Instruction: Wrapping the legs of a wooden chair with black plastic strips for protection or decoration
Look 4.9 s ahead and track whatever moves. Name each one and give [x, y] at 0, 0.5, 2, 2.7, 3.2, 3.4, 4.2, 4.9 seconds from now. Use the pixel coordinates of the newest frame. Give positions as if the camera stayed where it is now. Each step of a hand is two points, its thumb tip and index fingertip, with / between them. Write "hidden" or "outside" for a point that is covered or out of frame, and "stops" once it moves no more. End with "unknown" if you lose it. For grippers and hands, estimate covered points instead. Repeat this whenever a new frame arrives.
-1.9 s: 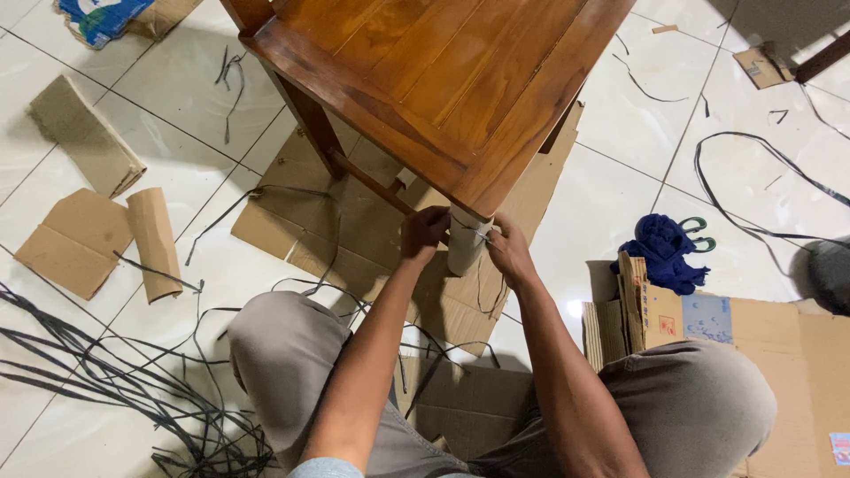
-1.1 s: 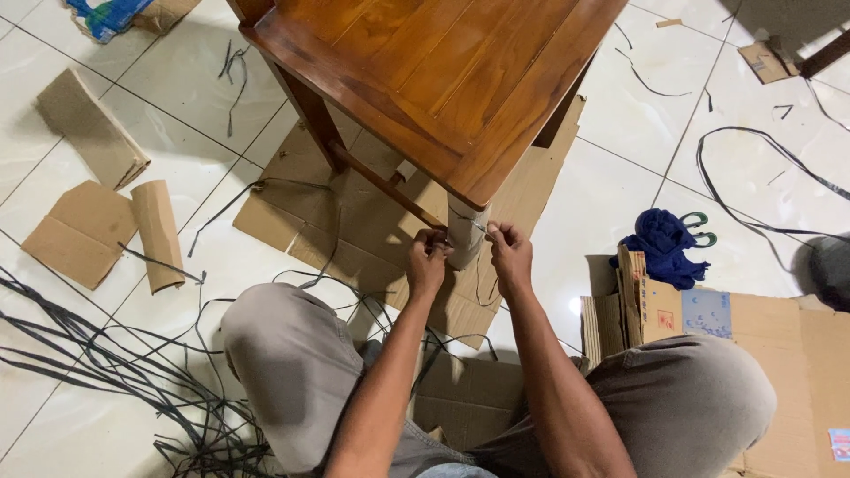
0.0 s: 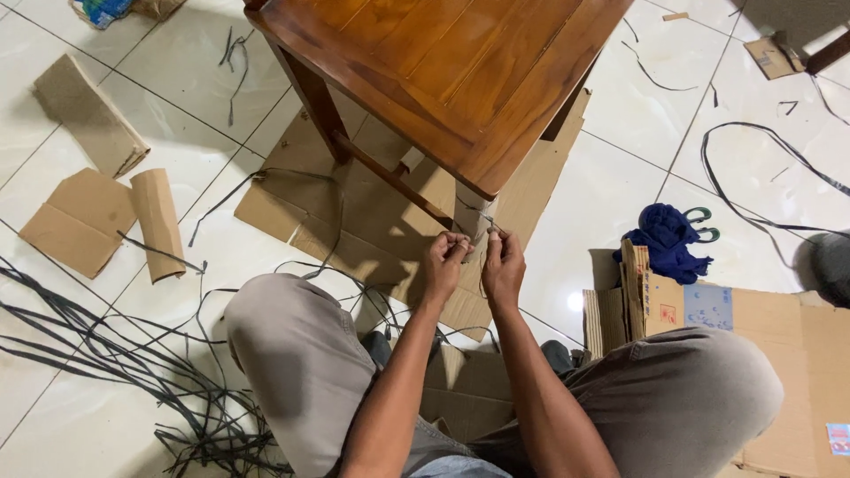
thin black plastic strip: [478, 234] [473, 246] [468, 250] [465, 249] [461, 242] stops
left hand: [465, 242]/[466, 241] [471, 251]/[469, 250] [465, 268]/[466, 259] [457, 259]/[460, 254] [459, 248]/[461, 248] [459, 246]/[460, 248] [451, 235]/[456, 241] [461, 240]/[459, 244]
right hand: [496, 236]/[488, 232] [481, 251]/[477, 253] [469, 251]/[470, 252] [464, 254]/[463, 248] [470, 251]/[463, 242] [468, 251]/[461, 242] [470, 249]/[470, 250] [472, 251]/[472, 245]

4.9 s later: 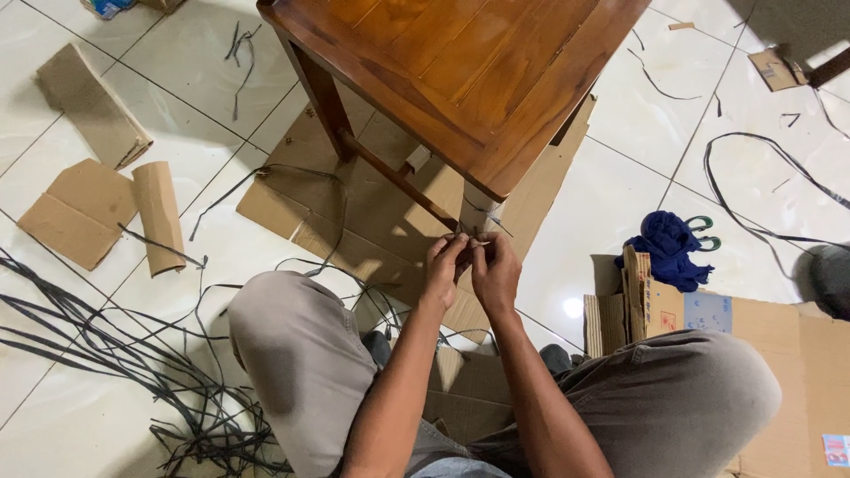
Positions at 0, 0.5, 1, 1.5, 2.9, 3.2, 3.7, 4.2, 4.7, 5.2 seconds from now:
left hand: [466, 236]/[463, 240] [467, 237]/[464, 238] [471, 245]/[470, 239] [464, 242]/[463, 243] [457, 253]/[465, 250] [458, 252]/[471, 245] [461, 244]/[466, 241] [460, 233]/[462, 229] [454, 239]/[464, 236] [463, 253]/[478, 241]
right hand: [476, 247]/[477, 240] [471, 245]/[470, 238] [475, 243]/[472, 242] [485, 239]/[485, 235] [490, 238]/[495, 246] [485, 243]/[485, 242] [478, 240]/[473, 242] [484, 238]/[489, 241] [486, 241]/[484, 232] [490, 246]/[487, 234]

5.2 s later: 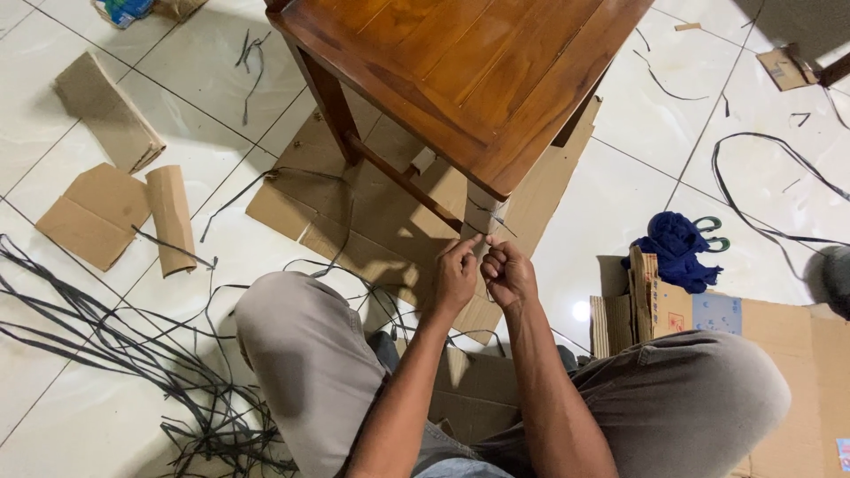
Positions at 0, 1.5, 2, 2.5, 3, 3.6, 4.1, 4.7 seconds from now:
left hand: [467, 256]/[482, 243] [469, 240]/[474, 239] [467, 237]/[478, 235] stops
right hand: [494, 248]/[491, 236] [479, 239]/[477, 235] [483, 238]/[480, 234] [483, 238]/[481, 234] [484, 240]/[481, 233] [490, 238]/[487, 232] [490, 233]/[492, 231] [483, 239]/[482, 232]

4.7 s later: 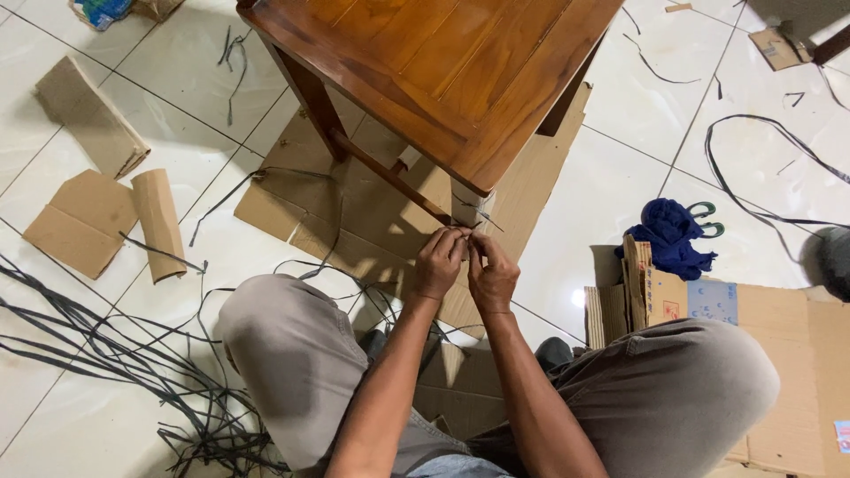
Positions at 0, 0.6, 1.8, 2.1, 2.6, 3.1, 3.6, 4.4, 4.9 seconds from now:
right hand: [473, 243]/[471, 236] [472, 242]/[468, 237] [474, 242]/[469, 240] [478, 242]/[475, 237] [487, 240]/[486, 236] [484, 241]/[483, 238] [486, 244]/[481, 253] stops

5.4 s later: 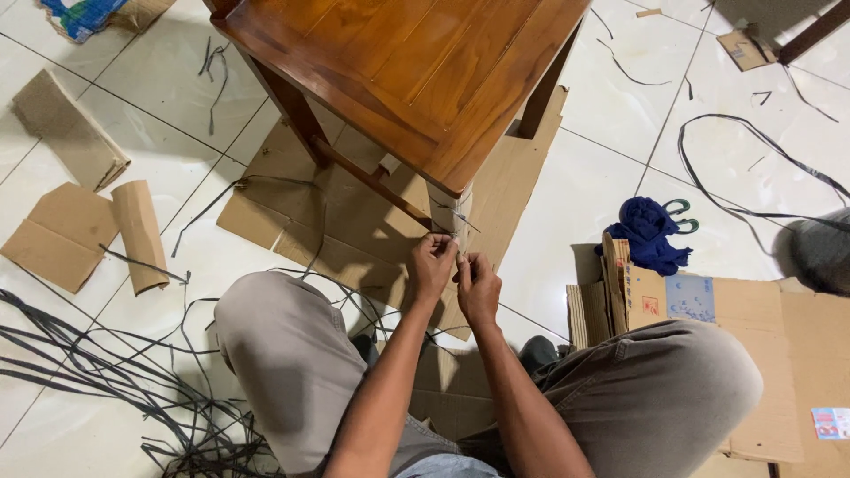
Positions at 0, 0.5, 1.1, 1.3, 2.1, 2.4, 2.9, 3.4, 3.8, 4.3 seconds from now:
thin black plastic strip: hidden hidden hidden hidden hidden [351, 300] [367, 295] [415, 280] [446, 281] [505, 256]
left hand: [454, 245]/[451, 245] [452, 250]/[449, 253] [430, 272]/[428, 272] [412, 289]/[409, 285] [343, 326]/[344, 316] [345, 334]/[343, 317] [365, 295]/[360, 287] [412, 276]/[411, 273] [435, 266]/[434, 271] [420, 242]/[418, 244]
right hand: [464, 259]/[461, 265] [458, 263]/[457, 271] [438, 273]/[441, 283] [420, 280]/[424, 289] [386, 320]/[381, 309] [382, 329]/[380, 317] [367, 296]/[373, 285] [415, 283]/[417, 291] [450, 285]/[454, 292] [506, 265]/[508, 272]

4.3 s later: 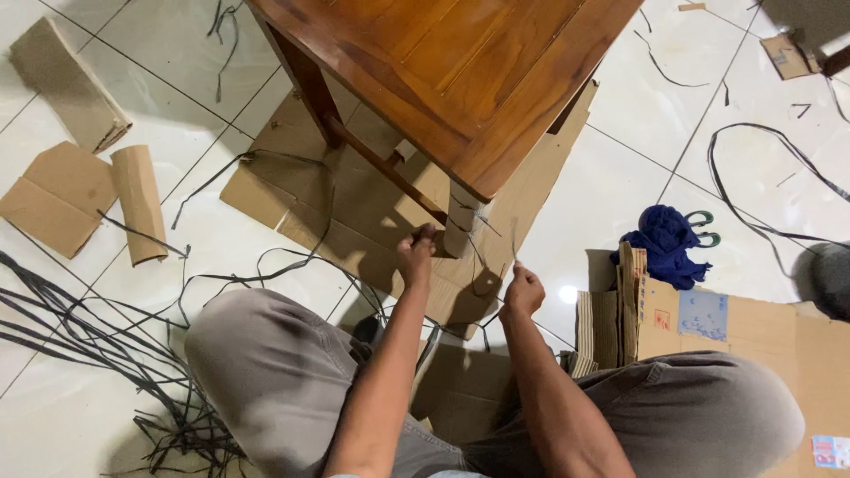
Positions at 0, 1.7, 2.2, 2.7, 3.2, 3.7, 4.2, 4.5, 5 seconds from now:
thin black plastic strip: [514, 255] [464, 263] [468, 262] [470, 267] [470, 265] [469, 264] [481, 249] stops
left hand: [429, 234]/[426, 236] [451, 255]/[435, 242] [443, 259]/[439, 258] [457, 256]/[452, 258] [463, 260]/[458, 261] [466, 259]/[460, 259] [469, 253]/[464, 254] [466, 255]/[472, 244] [467, 251]/[468, 241]
right hand: [515, 264]/[516, 271] [475, 234]/[479, 239] [480, 256]/[481, 259] [478, 266]/[478, 270] [471, 262]/[475, 269] [464, 266]/[466, 273] [496, 247]/[494, 252] [496, 241]/[495, 244] [483, 262]/[491, 260]

